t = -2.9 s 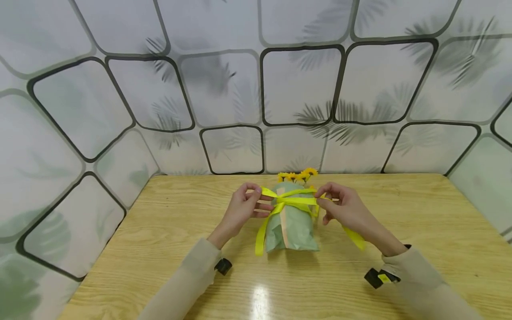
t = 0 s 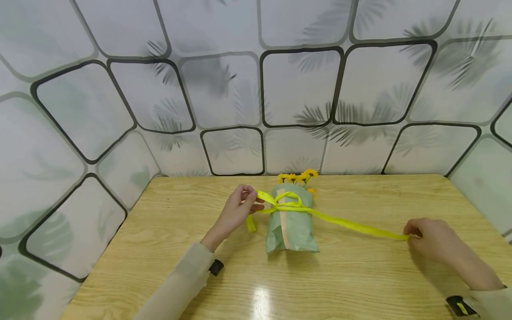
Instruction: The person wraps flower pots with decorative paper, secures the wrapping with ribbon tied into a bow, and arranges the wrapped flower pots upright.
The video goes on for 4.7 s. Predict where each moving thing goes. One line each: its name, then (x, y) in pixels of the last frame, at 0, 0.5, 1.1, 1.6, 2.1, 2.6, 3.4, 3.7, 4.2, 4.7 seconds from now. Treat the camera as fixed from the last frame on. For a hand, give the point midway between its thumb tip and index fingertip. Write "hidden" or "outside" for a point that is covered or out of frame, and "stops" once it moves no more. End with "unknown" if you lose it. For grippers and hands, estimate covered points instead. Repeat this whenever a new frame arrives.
left hand: (256, 193) (261, 192) (265, 188) (272, 188) (284, 200) (283, 197) (282, 198) (280, 196) (283, 200) (281, 195)
right hand: (407, 236) (333, 212) (291, 213) (305, 211) (304, 214) (300, 212) (288, 198) (290, 199) stops

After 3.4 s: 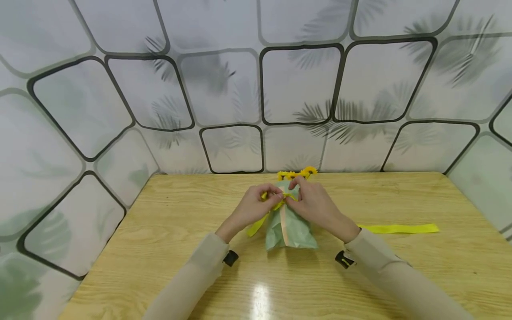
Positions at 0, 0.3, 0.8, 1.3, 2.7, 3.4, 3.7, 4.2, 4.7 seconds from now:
left hand: (282, 196) (280, 194) (283, 198) (281, 193) (277, 202) (271, 199) (271, 200) (270, 198) (269, 195)
right hand: (288, 196) (290, 197) (290, 198) (287, 200) (305, 186) (301, 191) (305, 196) (312, 189) (319, 180)

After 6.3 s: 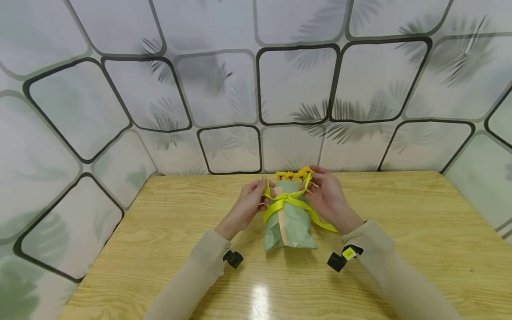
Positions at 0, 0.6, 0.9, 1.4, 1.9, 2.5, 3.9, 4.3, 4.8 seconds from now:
sunflower pot wrapped in green paper: (290, 214) (290, 214) (290, 214) (290, 214) (290, 214) (288, 213) (295, 180) (290, 188) (287, 193)
yellow ribbon: (285, 197) (283, 203) (285, 202) (285, 202) (285, 201) (283, 202) (286, 198) (284, 208) (284, 213)
left hand: (271, 182) (272, 192) (274, 194) (274, 192) (264, 182) (266, 207) (276, 183) (276, 193) (273, 202)
right hand: (312, 169) (309, 180) (313, 185) (315, 181) (322, 176) (309, 201) (299, 181) (298, 190) (295, 195)

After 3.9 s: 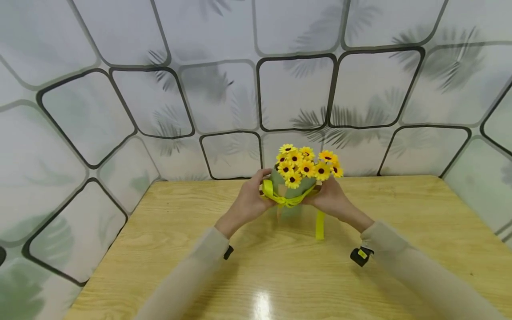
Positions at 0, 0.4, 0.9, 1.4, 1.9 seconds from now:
sunflower pot wrapped in green paper: (294, 184) (290, 191) (288, 197) stops
yellow ribbon: (286, 202) (285, 212) stops
left hand: (276, 187) (276, 197) (274, 206) (275, 204) (259, 216)
right hand: (299, 185) (298, 193) (295, 198) (296, 198) (312, 201)

